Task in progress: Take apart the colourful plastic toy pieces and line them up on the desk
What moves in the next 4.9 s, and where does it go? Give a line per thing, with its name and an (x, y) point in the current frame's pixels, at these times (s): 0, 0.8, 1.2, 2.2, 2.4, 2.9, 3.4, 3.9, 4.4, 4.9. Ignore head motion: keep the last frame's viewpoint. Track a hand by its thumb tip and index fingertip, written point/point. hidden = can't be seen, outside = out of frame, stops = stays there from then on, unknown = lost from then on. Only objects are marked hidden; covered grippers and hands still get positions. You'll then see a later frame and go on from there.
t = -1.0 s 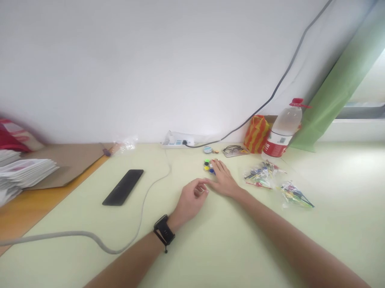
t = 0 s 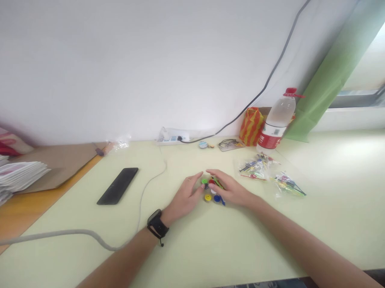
blue round base: (217, 198) (215, 200) (213, 191) (205, 192) (202, 192) (202, 184) (205, 185) (205, 187) (207, 188) (214, 192)
yellow round base: (208, 197) hidden hidden hidden hidden hidden hidden (192, 177) stops
blue plastic arrow: (221, 199) (220, 196) (220, 196) (217, 182) (217, 183) (216, 182) (204, 187) (203, 190) (206, 190) (213, 197)
yellow plastic arrow: (217, 183) (223, 188) stops
left hand: (204, 186)/(204, 173) (215, 206)/(217, 200) (199, 187)/(207, 179) (205, 197)/(208, 193) (202, 196)/(203, 194) (206, 188)/(205, 184) (210, 192)/(209, 183) (210, 193)/(210, 187) (210, 193)/(210, 189) (214, 196)/(214, 195)
right hand: (212, 188)/(206, 172) (224, 184)/(218, 185) (223, 185)/(220, 189) (223, 182)/(223, 184) (223, 182)/(223, 185) (218, 185)/(214, 182) (216, 184)/(207, 181) (217, 190)/(215, 194) (217, 184)/(215, 187) (217, 181)/(216, 182)

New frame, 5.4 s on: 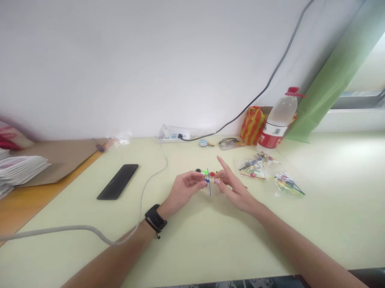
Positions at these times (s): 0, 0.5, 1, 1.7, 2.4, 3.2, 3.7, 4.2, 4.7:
blue round base: (207, 181) (207, 181) (208, 183) (205, 178) (206, 181) (204, 178) (192, 169) (190, 167) (188, 165)
blue plastic arrow: (209, 182) (209, 183) (210, 183) (207, 180) (208, 182) (204, 179) (192, 168) (190, 166) (188, 165)
white plastic arrow: (222, 187) (222, 187) (222, 187) (222, 187) (222, 187) (222, 187) (220, 184) (218, 182) (217, 174)
left hand: (207, 184)/(206, 178) (207, 184)/(206, 178) (210, 190)/(208, 182) (205, 179)/(203, 177) (207, 183)/(207, 180) (203, 178)/(206, 177) (191, 168)/(194, 172) (189, 166)/(191, 169) (187, 165)/(189, 168)
right hand: (218, 181)/(214, 162) (216, 179)/(220, 183) (210, 186)/(210, 183) (224, 168)/(232, 185) (215, 179)/(217, 163) (219, 173)/(226, 184) (224, 185)/(220, 186) (222, 178)/(223, 181) (222, 174)/(224, 179)

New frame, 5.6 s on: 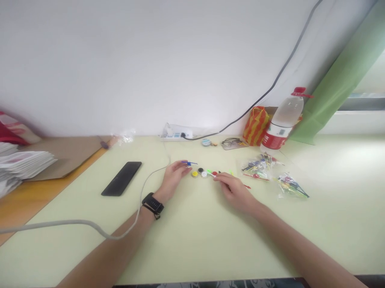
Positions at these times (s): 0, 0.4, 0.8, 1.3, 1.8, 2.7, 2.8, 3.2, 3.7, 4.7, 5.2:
blue round base: (188, 163) (199, 164) stops
white round base: (204, 174) (204, 174) (204, 174) (205, 179) (208, 183) (210, 181) (209, 181) (211, 183) (212, 184) (210, 180) (208, 179)
blue plastic arrow: (188, 162) (199, 164) stops
white plastic arrow: (212, 175) (213, 178) (213, 178) (216, 171) (214, 176) (207, 181) (206, 182) (209, 184) (212, 184) (212, 186) (210, 183)
left hand: (190, 166)/(188, 163) (192, 172)/(188, 163) (193, 177)/(194, 168) (206, 187)/(211, 178) (212, 188)/(213, 182) (212, 183)/(213, 178) (211, 184)/(213, 178) (213, 187)/(216, 182) (213, 188)/(214, 186) (210, 184)/(209, 178) (209, 180)/(208, 177)
right hand: (224, 185)/(212, 182) (221, 187)/(212, 186) (220, 187)/(213, 188) (224, 177)/(218, 177) (224, 174)/(220, 174) (218, 184)/(214, 181) (219, 185)/(214, 183) (220, 186)/(212, 184) (219, 183)/(214, 182) (219, 183)/(219, 160) (223, 173)/(227, 187)

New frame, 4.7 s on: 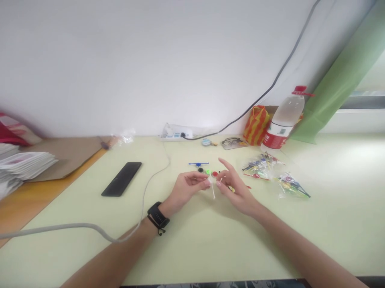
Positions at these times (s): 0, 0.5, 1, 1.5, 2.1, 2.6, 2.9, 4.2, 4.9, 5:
white round base: (210, 180) (208, 179) (205, 177) (193, 166) (191, 164) (191, 164) (191, 164) (193, 165) (207, 186) (207, 184)
white plastic arrow: (212, 186) (210, 183) (205, 179) (193, 166) (191, 163) (191, 163) (192, 164) (195, 165) (207, 186) (206, 184)
red plastic arrow: hidden hidden hidden hidden (232, 179) (231, 179) (231, 178) (231, 170) (226, 176) (226, 176)
green plastic arrow: hidden hidden hidden hidden (235, 180) (235, 183) (236, 167) stops
left hand: (210, 184)/(209, 178) (209, 181)/(208, 177) (204, 175)/(208, 173) (191, 166)/(194, 163) (188, 164)/(192, 162) (188, 164)/(191, 162) (188, 165)/(191, 163) (189, 164)/(192, 165) (208, 190)/(203, 191) (205, 186)/(201, 187)
right hand: (219, 183)/(219, 160) (223, 173)/(227, 187) (224, 174)/(226, 179) (230, 177)/(227, 179) (243, 180)/(240, 182) (242, 184)/(240, 187) (241, 182)/(240, 186) (234, 175)/(229, 175) (227, 179)/(226, 180) (226, 179)/(225, 180)

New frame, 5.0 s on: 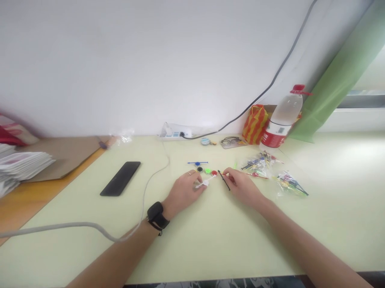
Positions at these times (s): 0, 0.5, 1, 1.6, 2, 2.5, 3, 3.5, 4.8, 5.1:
white round base: (206, 182) (203, 173) (205, 170) stops
red round base: (214, 172) (217, 174) (206, 193) (208, 184) (208, 184) (209, 186) (212, 186) (209, 180) (210, 183) (213, 183)
white plastic arrow: (205, 182) (204, 172) (205, 169) stops
red plastic arrow: (225, 174) (224, 175) (215, 190) (205, 183) (207, 185) (206, 187) (213, 189) (211, 183) stops
left hand: (205, 185)/(201, 186) (210, 193)/(213, 180) (216, 201)/(214, 197) (216, 190)/(220, 184) (213, 189)/(215, 183) (212, 190)/(216, 187) (215, 190)/(216, 183) (209, 182)/(208, 177) (210, 181)/(212, 180) (212, 186)/(212, 181)
right hand: (225, 178)/(224, 179) (231, 178)/(230, 181) (223, 192)/(222, 197) (216, 187)/(217, 188) (218, 186)/(218, 186) (217, 182)/(217, 182) (219, 177)/(218, 176) (221, 179)/(215, 179) (215, 185)/(212, 178) (213, 185)/(211, 181)

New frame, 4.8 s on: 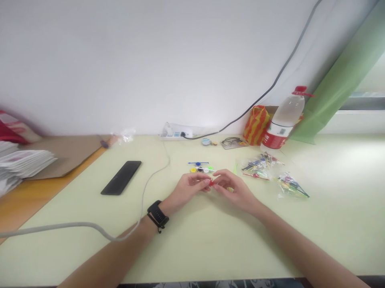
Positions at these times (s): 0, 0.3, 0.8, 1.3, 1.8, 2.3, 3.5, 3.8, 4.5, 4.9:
right hand: (216, 186)/(213, 178) (214, 186)/(211, 181) (226, 174)/(221, 190) (228, 169)/(234, 194) (220, 179)/(218, 167) (231, 165)/(237, 191) (222, 174)/(225, 188) (215, 185)/(219, 184) (222, 177)/(230, 201) (215, 184)/(220, 185)

